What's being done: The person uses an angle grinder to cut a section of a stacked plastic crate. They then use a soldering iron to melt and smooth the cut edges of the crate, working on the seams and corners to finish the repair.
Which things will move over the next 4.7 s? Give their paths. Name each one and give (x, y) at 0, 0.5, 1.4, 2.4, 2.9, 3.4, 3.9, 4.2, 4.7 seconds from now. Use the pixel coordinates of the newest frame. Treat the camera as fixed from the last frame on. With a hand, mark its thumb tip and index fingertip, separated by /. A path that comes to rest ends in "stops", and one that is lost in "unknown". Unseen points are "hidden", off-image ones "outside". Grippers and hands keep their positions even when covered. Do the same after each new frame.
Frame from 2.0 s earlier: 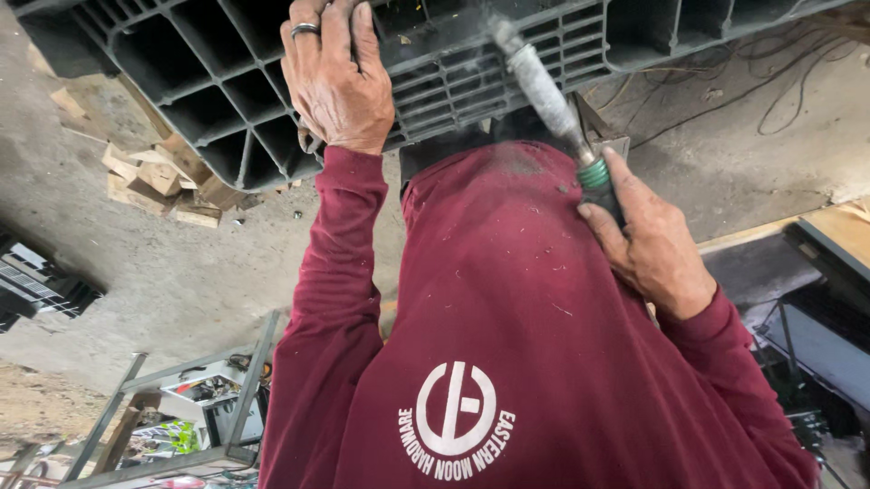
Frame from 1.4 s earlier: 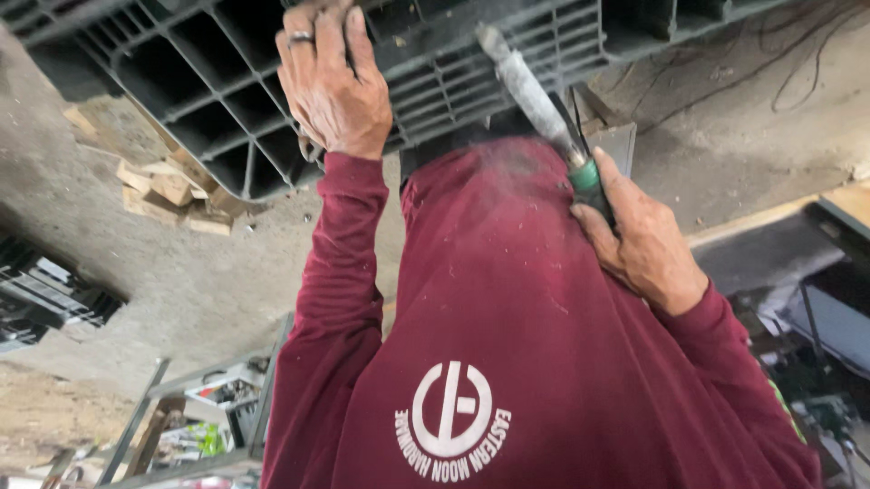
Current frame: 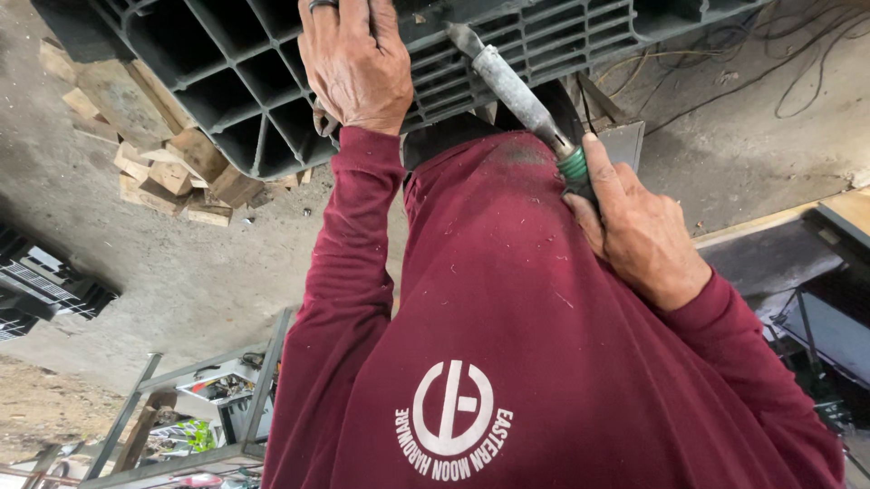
green-handled soldering iron: (557, 141) (601, 99) (593, 106) (623, 101) (619, 119) (591, 133) (582, 142) (579, 144) (587, 140)
silver metal pliers: (324, 120) (325, 114) (322, 111) (317, 107) (319, 111) (319, 105) (316, 102) (315, 102) (317, 109)
right hand: (571, 204)/(595, 135) (627, 175)/(642, 91) (631, 164)/(640, 83) (639, 170)/(670, 91) (633, 182)/(661, 107) (621, 195)/(611, 156) (637, 177)/(589, 198) (629, 184)/(587, 202) (638, 180)/(597, 199)

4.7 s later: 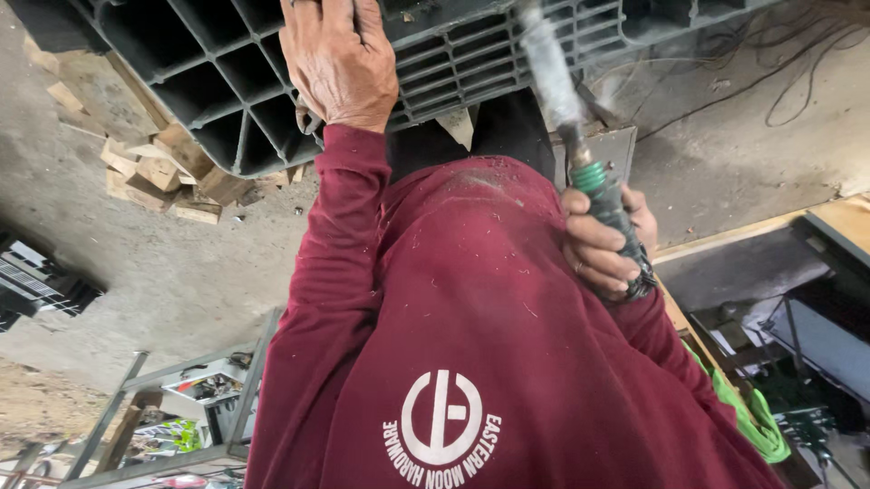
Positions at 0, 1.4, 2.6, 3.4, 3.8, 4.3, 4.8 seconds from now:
green-handled soldering iron: (576, 148) (561, 131) (572, 79) (572, 85) (583, 100) (573, 137) (564, 132)
silver metal pliers: (307, 117) (300, 110) (306, 104) (294, 101) (295, 105) (291, 101) (273, 111)
right hand: (626, 188)/(586, 207) (571, 198)/(589, 133) (623, 158)/(634, 87) (638, 178)/(607, 91) (641, 195)/(629, 104) (606, 214)/(594, 156) (600, 205)/(582, 156)

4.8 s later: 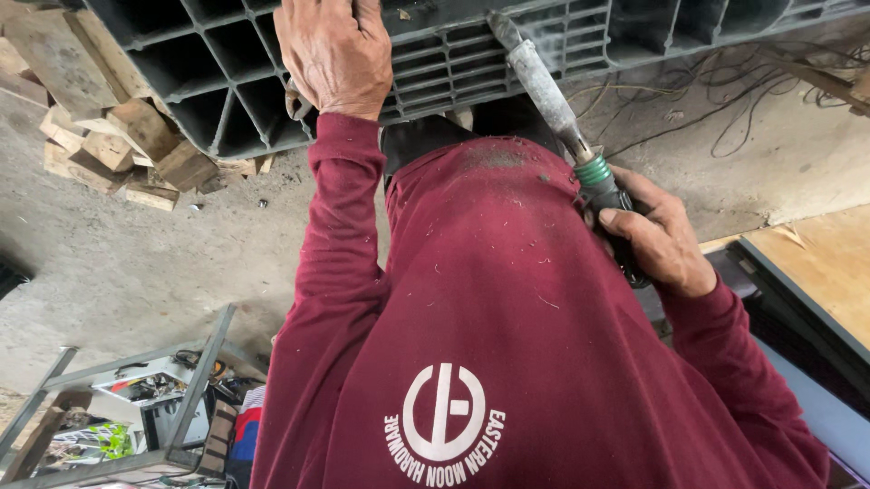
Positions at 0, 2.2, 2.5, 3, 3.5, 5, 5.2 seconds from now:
green-handled soldering iron: (579, 147) (580, 96) (591, 130) (591, 125) (718, 146) outside outside
silver metal pliers: (296, 102) hidden hidden hidden (604, 213) (792, 140) (819, 108)
right hand: (610, 216)/(593, 170) (598, 177)/(614, 116) (598, 205)/(607, 160) (644, 207)/(647, 161) (770, 253)/(810, 214) outside outside

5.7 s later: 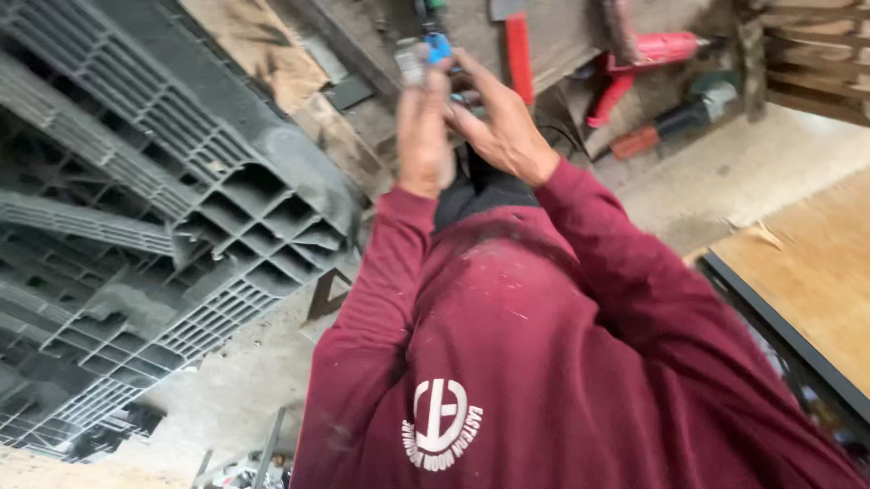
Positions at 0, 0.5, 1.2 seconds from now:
left hand: (429, 81)/(440, 53) (534, 128)/(532, 102) (523, 213)/(526, 196)
right hand: (453, 102)/(456, 54) (614, 99)/(600, 91) (551, 242)/(546, 216)

